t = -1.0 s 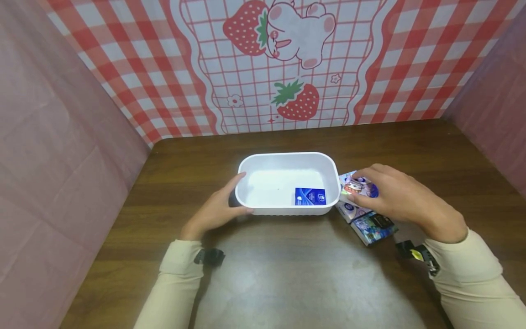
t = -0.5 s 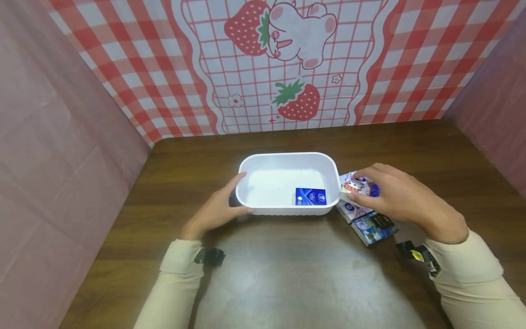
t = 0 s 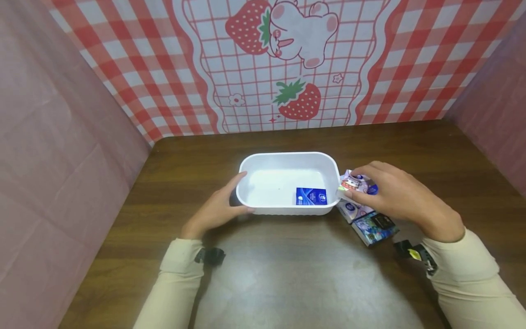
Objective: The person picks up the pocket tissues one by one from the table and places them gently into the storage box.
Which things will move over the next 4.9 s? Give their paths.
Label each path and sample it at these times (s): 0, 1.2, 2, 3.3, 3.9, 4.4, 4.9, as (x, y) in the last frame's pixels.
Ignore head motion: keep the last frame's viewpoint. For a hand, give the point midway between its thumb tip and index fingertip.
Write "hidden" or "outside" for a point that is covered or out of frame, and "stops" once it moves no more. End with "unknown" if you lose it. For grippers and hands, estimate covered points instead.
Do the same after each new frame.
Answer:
white and lilac tissue pack with red cartoon figure: (355, 186) (343, 182) (331, 183) (314, 178) (314, 177) stops
right hand: (352, 184) (341, 180) (329, 183) (314, 176) (312, 175) stops

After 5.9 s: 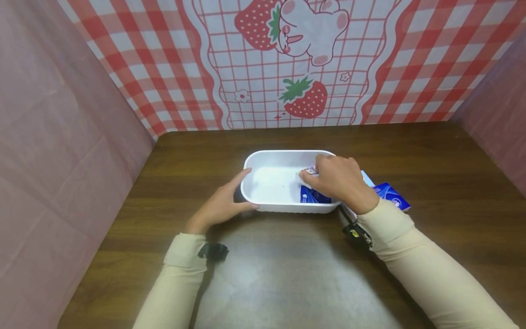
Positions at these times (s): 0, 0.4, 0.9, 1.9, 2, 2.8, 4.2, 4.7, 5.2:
right hand: (314, 176) (313, 178) (313, 182) (316, 179) (317, 177) (324, 175) (341, 182) (351, 189) (361, 199)

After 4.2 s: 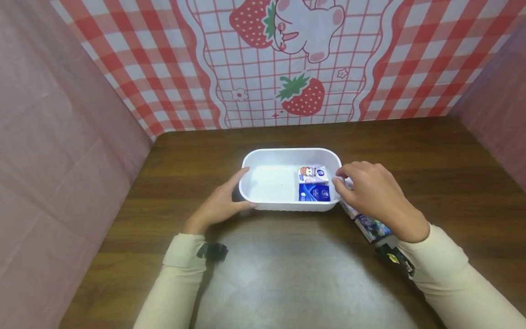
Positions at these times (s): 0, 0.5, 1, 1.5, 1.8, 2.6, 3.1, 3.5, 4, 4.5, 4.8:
right hand: (339, 179) (349, 187) (359, 196) (363, 203) (366, 206) (371, 213) (370, 218) (371, 220) stops

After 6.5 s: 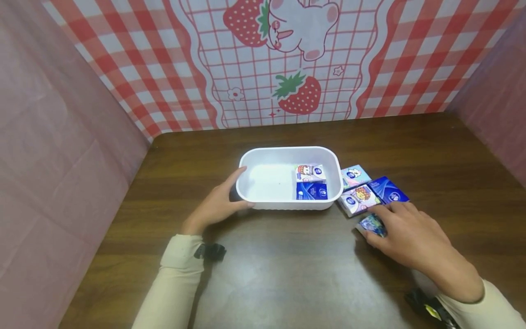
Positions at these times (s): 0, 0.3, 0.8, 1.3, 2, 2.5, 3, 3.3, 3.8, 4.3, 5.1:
dark blue-green floral tissue pack: (375, 225) (375, 223) (376, 217) (375, 211) (373, 207) (370, 203) (366, 196) (362, 191) (351, 184) (340, 180) (337, 175)
right hand: (368, 222) (370, 220) (369, 214) (369, 208) (367, 204) (363, 199) (362, 192) (359, 188) (346, 181) (338, 176) (333, 172)

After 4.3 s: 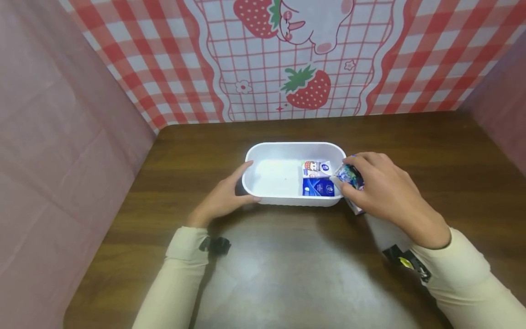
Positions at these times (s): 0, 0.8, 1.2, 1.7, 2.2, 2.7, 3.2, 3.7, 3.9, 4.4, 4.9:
dark blue-green floral tissue pack: (349, 177) (345, 173) (342, 171) (335, 172) (333, 175) (331, 176) stops
right hand: (346, 174) (342, 170) (337, 168) (332, 170) (329, 175) (327, 178) (326, 179) stops

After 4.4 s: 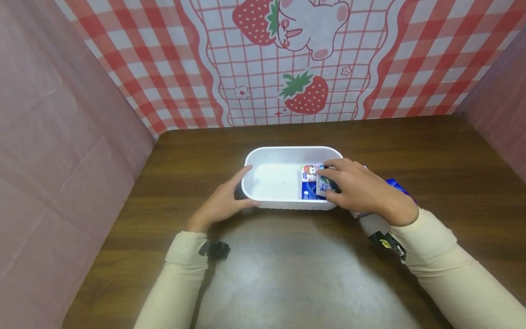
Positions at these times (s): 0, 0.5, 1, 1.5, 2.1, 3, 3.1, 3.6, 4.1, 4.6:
lilac tissue pack with orange cartoon figure: (358, 215) (358, 215) (358, 215) (358, 215) (358, 215) (358, 215) (358, 215) (358, 215) (365, 204) (366, 205)
right hand: (325, 183) (323, 185) (323, 186) (326, 182) (339, 180) (359, 191) (360, 192) (365, 198) (364, 200) (365, 203)

